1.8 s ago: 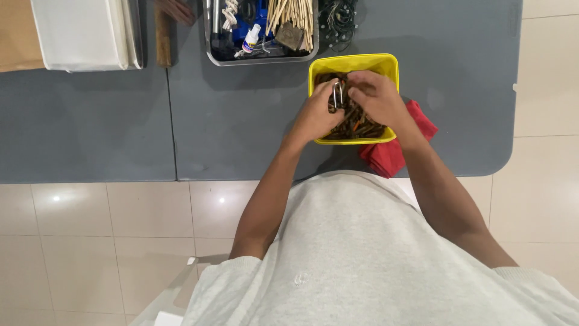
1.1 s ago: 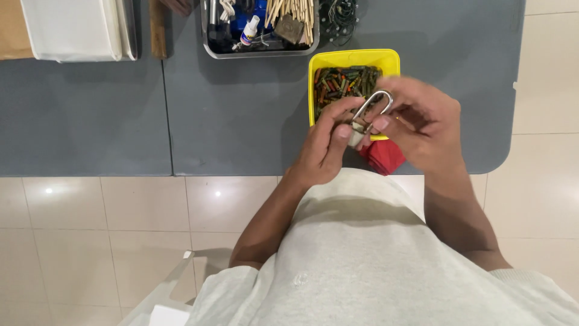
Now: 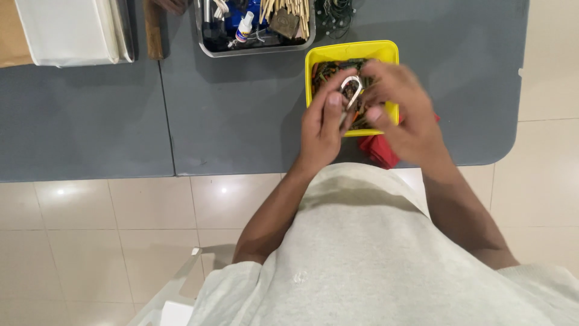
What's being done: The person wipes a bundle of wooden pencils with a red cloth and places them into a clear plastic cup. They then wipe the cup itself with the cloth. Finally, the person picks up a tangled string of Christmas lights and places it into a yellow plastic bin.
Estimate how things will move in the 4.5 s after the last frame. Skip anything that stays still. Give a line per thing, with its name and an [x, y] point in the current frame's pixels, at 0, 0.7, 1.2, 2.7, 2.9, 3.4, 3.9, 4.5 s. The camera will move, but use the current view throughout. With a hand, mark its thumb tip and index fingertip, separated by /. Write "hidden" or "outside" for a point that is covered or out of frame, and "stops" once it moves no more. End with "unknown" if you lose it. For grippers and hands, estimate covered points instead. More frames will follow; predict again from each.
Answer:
small metal padlock: [348, 104] [347, 92] hidden [281, 111] stops
red cloth: [383, 149] [402, 124] [367, 94] [424, 92] stops
handful of used crayons: [348, 93] [348, 93] [348, 93] [348, 93] [348, 93] [352, 53] [353, 83] [353, 74]
left hand: [336, 96]/[351, 76] [353, 99]/[349, 72] [365, 102]/[361, 73] [285, 116]/[276, 103] [294, 109]/[289, 98] [345, 90]/[327, 63] [343, 60]/[322, 61] [343, 59]/[345, 64]
right hand: [367, 108]/[366, 92] [408, 117]/[418, 105] [365, 103]/[383, 63] [334, 101]/[352, 61] [338, 101]/[350, 60] [357, 74]/[359, 56] [351, 73]/[370, 59] [363, 58]/[353, 59]

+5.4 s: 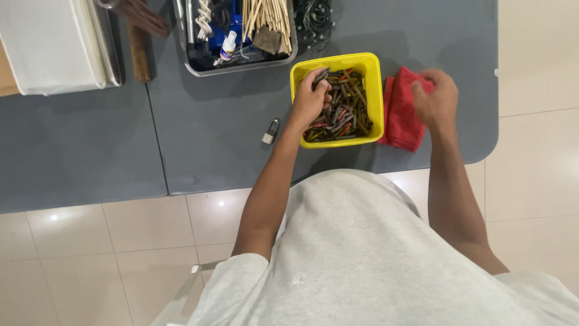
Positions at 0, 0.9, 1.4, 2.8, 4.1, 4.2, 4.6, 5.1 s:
red cloth: [404, 110] [401, 106] [401, 128] [414, 117] stops
handful of used crayons: [324, 87] [330, 107] [338, 113] [335, 124] [337, 124] stops
left hand: [325, 81]/[328, 69] [341, 104]/[333, 103] [341, 114]/[341, 110] [338, 140]/[331, 121] [343, 126]/[339, 115] [342, 125]/[338, 116] [340, 122]/[337, 114] [335, 126]/[336, 117]
right hand: [415, 81]/[421, 73] [386, 118]/[413, 91] [392, 78]/[405, 64] [343, 110]/[343, 97] [343, 111]/[343, 107] [343, 112]/[343, 108] [344, 114]/[343, 108] [347, 117]/[346, 111]

